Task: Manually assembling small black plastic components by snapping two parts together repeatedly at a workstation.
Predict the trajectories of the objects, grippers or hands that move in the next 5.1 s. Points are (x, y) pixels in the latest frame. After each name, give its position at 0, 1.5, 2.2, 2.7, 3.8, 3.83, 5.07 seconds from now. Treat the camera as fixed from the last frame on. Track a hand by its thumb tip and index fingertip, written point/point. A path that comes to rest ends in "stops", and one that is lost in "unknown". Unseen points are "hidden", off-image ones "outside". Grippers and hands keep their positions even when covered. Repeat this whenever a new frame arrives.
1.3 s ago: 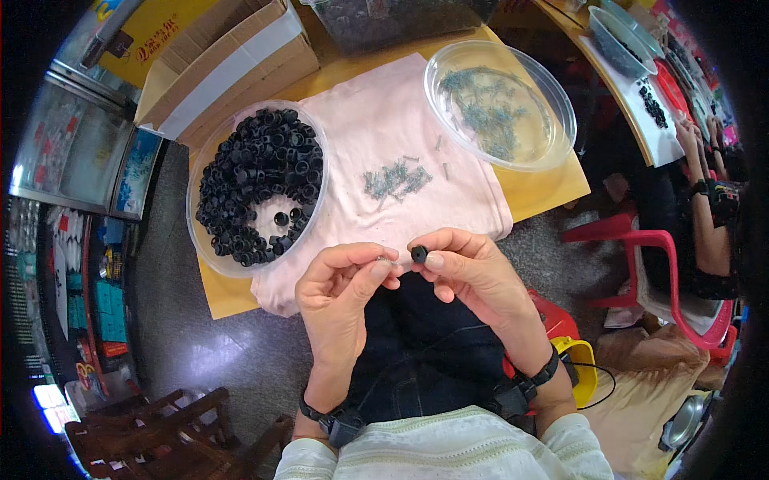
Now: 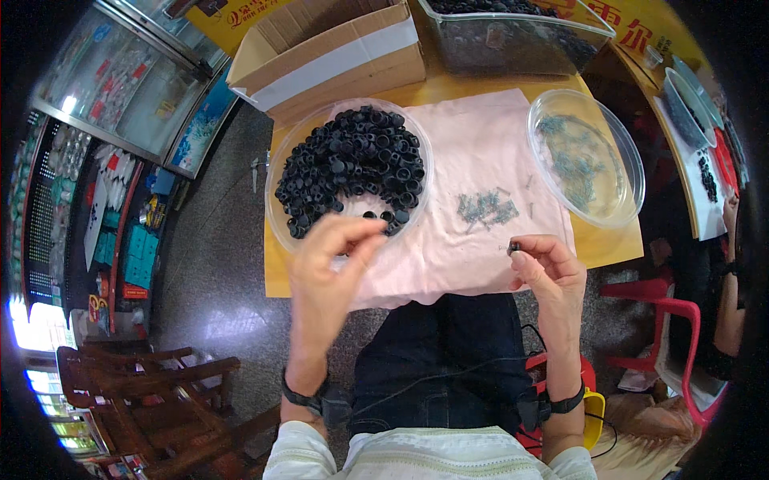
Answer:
small black plastic cap: (514, 247) (495, 314) (490, 304) (508, 276) (491, 285) (492, 284) (498, 284)
small metal spring: (503, 250) (483, 319) (478, 309) (500, 279) hidden hidden hidden
left hand: (382, 245)/(381, 227) (472, 309)/(473, 277) (462, 300)/(467, 275) (476, 296)/(477, 269) (462, 295)/(464, 271) stops
right hand: (517, 258)/(515, 244) (497, 326)/(498, 305) (496, 312)/(492, 290) (521, 282)/(507, 269) (492, 303)/(505, 280) (492, 303)/(505, 280) (498, 302)/(512, 280)

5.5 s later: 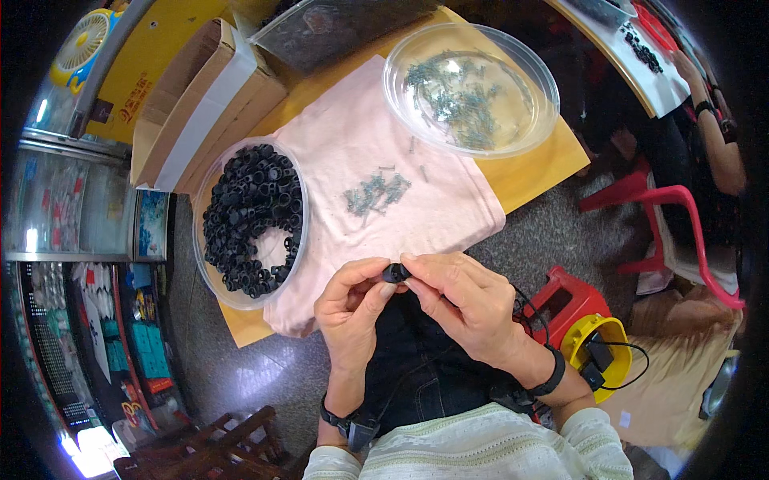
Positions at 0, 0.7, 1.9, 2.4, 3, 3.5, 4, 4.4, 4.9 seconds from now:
small black plastic cap: (402, 271) (403, 273) (408, 269) (410, 266) (407, 266) (413, 278) (396, 262) (392, 228) hidden
black plastic cylindrical housing: (393, 274) (387, 277) (399, 274) (404, 271) (405, 272) (413, 283) (394, 267) (393, 232) hidden
left hand: (390, 287)/(379, 261) (385, 290)/(373, 267) (396, 287)/(390, 264) (402, 285)/(395, 263) (404, 286)/(394, 276) (411, 293)/(404, 285) (391, 281)/(383, 267) (336, 294)/(337, 277) (259, 256)/(253, 246)
right hand: (417, 286)/(414, 260) (413, 289)/(418, 264) (420, 284)/(417, 262) (425, 282)/(418, 256) (422, 284)/(417, 257) (425, 292)/(423, 273) (409, 275)/(399, 247) (396, 242)/(396, 224) outside

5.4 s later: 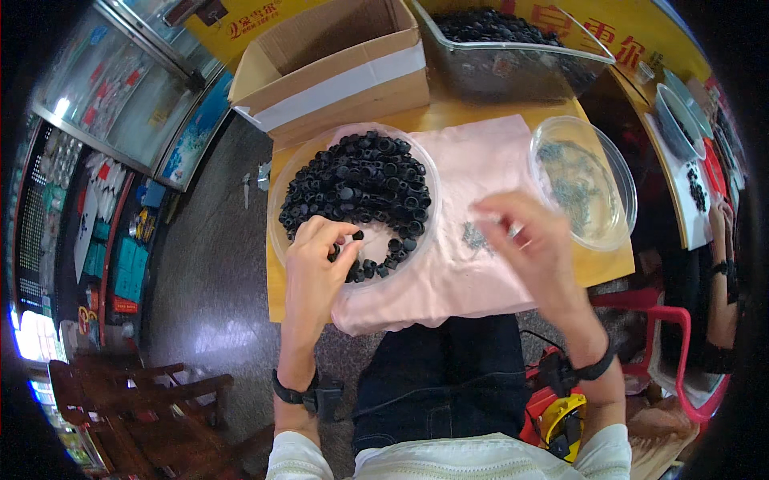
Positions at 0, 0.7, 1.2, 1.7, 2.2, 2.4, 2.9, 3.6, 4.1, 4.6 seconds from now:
small black plastic cap: (358, 235) (498, 284) (507, 280) (501, 291) (493, 299) (493, 300) (494, 303) (507, 275) (502, 275) (468, 297)
small metal spring: hidden hidden hidden (478, 290) (483, 301) (482, 304) (490, 292) (499, 277) (492, 277) (457, 300)
black plastic cylindrical housing: hidden hidden hidden hidden hidden hidden hidden hidden (336, 201) (411, 245)
left hand: (359, 248)/(355, 232) (457, 283)/(461, 270) (462, 263)/(462, 260) (472, 297)/(475, 277) (474, 309)/(474, 297) (472, 312)/(473, 300) (484, 319)/(489, 302) (346, 205)/(340, 190) (335, 210)/(332, 198) (408, 258)/(408, 237)
right hand: (488, 227)/(484, 207) (500, 299)/(500, 284) (515, 293)/(516, 279) (514, 297)/(498, 281) (508, 304)/(487, 292) (506, 305)/(487, 295) (498, 310)/(486, 299) (515, 283)/(509, 271) (507, 285)/(503, 271) (476, 311)/(474, 291)

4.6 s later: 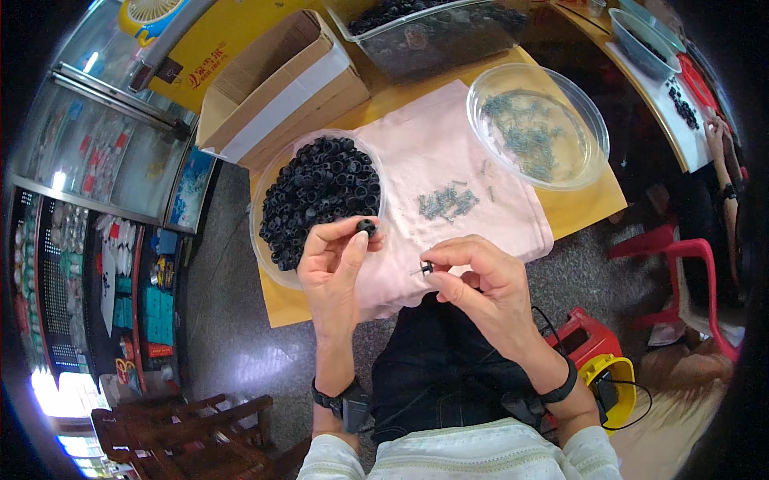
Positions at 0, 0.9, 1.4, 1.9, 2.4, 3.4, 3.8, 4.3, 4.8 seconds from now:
small black plastic cap: (427, 266) (459, 259) (457, 278) (446, 282) (453, 278) (462, 284) (452, 285) stops
small metal spring: (416, 271) (448, 263) (446, 281) hidden hidden (452, 285) hidden hidden hidden
black plastic cylindrical housing: (365, 228) (428, 268) (421, 281) (426, 283) (434, 283) (429, 289) (427, 288) (439, 285) (442, 283)
left hand: (365, 241)/(361, 221) (427, 284)/(419, 257) (412, 290)/(415, 270) (418, 293)/(415, 272) (431, 295)/(424, 272) (426, 300)/(422, 274) (422, 302)/(416, 275) (436, 297)/(430, 273) (437, 293)/(434, 270)
right hand: (438, 279)/(432, 259) (468, 268)/(461, 253) (466, 287)/(455, 268) (453, 296)/(452, 276) (463, 287)/(455, 271) (475, 287)/(460, 272) (463, 293)/(453, 279) (462, 292)/(457, 274) (464, 294)/(459, 268)

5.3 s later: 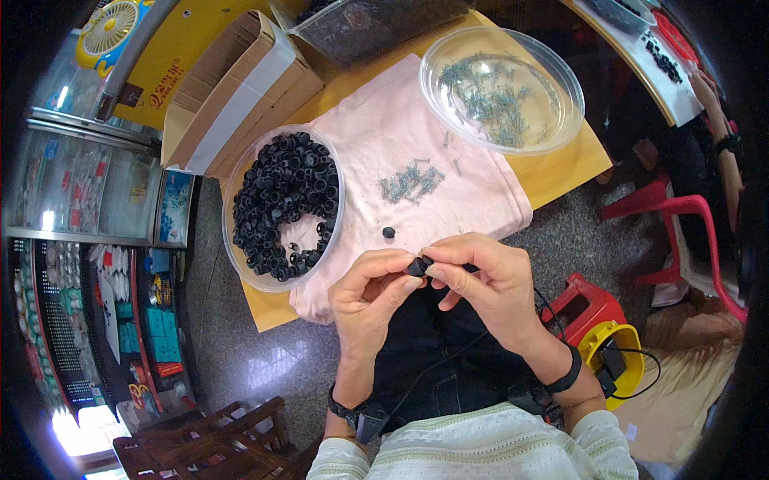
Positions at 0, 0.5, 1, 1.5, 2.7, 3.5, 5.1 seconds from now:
small black plastic cap: (427, 262) (425, 252) (428, 263) (409, 135) hidden hidden hidden
black plastic cylindrical housing: (417, 268) (421, 258) (429, 268) (404, 137) hidden hidden hidden
small black plastic cap: (388, 232) (388, 232) (388, 232) (388, 232) (423, 276) (437, 260) (425, 237)
left hand: (415, 283)/(406, 259) (419, 273)/(408, 258) (427, 281)/(418, 271) (393, 256)/(380, 241) (408, 282)/(406, 265) (422, 265)/(428, 250) (409, 255)/(405, 242)
right hand: (437, 271)/(427, 249) (433, 270)/(431, 239) (439, 276)/(437, 251) (419, 148)/(415, 118) (442, 269)/(432, 258) (448, 264)/(438, 253) (443, 237)/(425, 231)

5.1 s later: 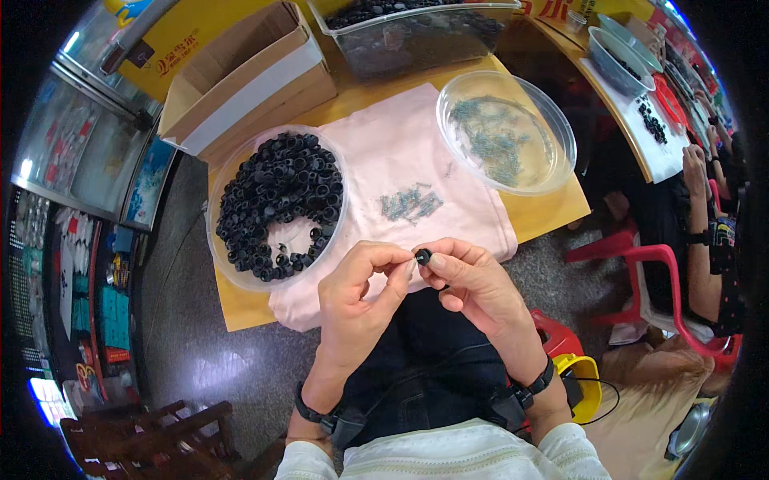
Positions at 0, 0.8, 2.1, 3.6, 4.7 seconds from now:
small black plastic cap: (423, 256) (441, 256) (404, 284) (426, 260) (393, 284)
small metal spring: (412, 266) (427, 262) (393, 289) (418, 262) hidden
left hand: (405, 270)/(404, 258) (424, 277)/(423, 252) (367, 282)/(372, 261) (390, 278)/(386, 253) (374, 297)/(369, 277)
right hand: (440, 257)/(421, 250) (445, 262)/(435, 251) (417, 289)/(407, 270) (438, 270)/(429, 250) (414, 293)/(405, 275)

